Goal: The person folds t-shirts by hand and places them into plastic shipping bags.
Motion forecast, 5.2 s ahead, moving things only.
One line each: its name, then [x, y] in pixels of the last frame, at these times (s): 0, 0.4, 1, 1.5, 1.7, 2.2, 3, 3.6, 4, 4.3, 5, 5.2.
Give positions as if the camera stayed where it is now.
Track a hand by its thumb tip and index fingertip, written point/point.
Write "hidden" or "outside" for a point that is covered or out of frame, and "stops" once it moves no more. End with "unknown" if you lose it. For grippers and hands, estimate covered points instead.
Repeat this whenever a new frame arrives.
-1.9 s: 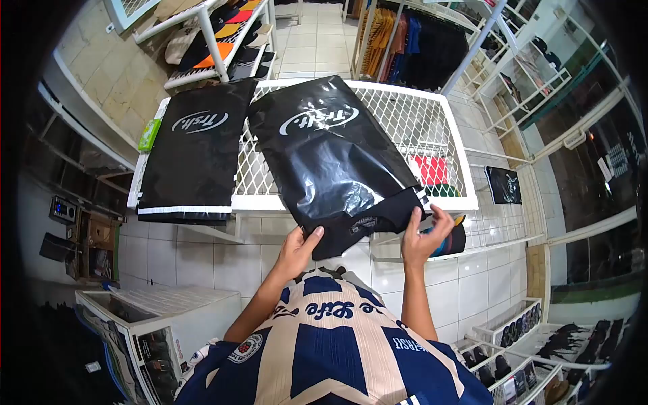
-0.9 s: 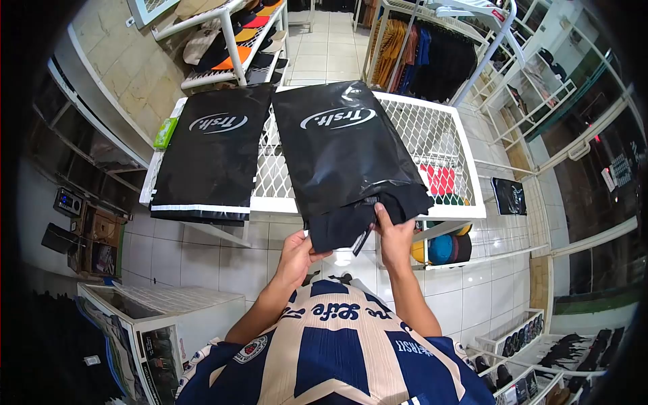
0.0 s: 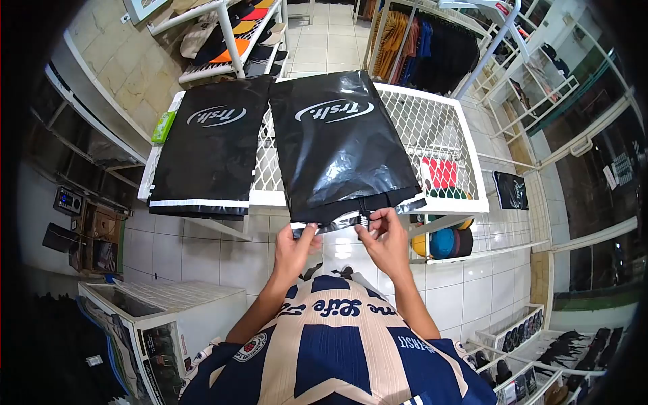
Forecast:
black plastic shipping bag with white logo: [340, 144] [340, 142] [345, 139] [343, 143] [341, 145] [342, 135] [346, 138] [354, 167] [360, 185] [360, 205] [420, 262] [460, 286]
folded black t-shirt: [352, 208] [360, 204] [361, 196] [355, 204] [350, 205] [343, 193] hidden hidden hidden hidden hidden hidden
left hand: [313, 222]/[316, 226] [340, 212]/[337, 198] [351, 180]/[350, 176] [301, 216]/[290, 223] [303, 220]/[296, 217] [290, 182]/[285, 185] [293, 187]/[290, 177] [296, 216]/[295, 211] [307, 221]/[308, 214] [310, 221]/[313, 213] [395, 267]/[399, 245] [440, 286]/[445, 266]
right hand: [357, 228]/[372, 219] [382, 209]/[388, 202] [376, 188]/[388, 191] [425, 183]/[429, 176] [416, 184]/[419, 176] [402, 187]/[404, 190] [404, 192]/[408, 194] [406, 222]/[416, 209] [410, 223]/[419, 209] [404, 233]/[411, 214] [441, 286]/[441, 280] [472, 312]/[477, 302]

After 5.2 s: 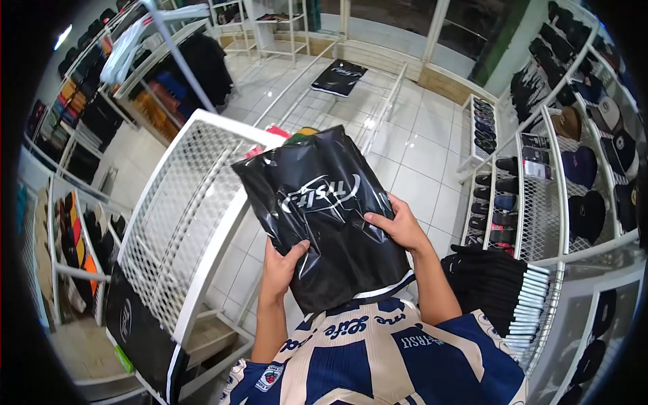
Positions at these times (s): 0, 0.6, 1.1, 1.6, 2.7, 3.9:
black plastic shipping bag with white logo: [326, 218] [430, 147] [396, 101] [365, 80] [338, 76] [338, 82]
left hand: [306, 243]/[295, 224] [419, 148]/[409, 129] [387, 95]/[380, 88] [353, 78]/[349, 71] [340, 78]/[332, 74] [350, 93]/[338, 82]
right hand: [366, 217]/[365, 200] [452, 149]/[452, 138] [417, 103]/[414, 99] [384, 76]/[381, 79] [354, 81]/[355, 84] [357, 81]/[363, 84]

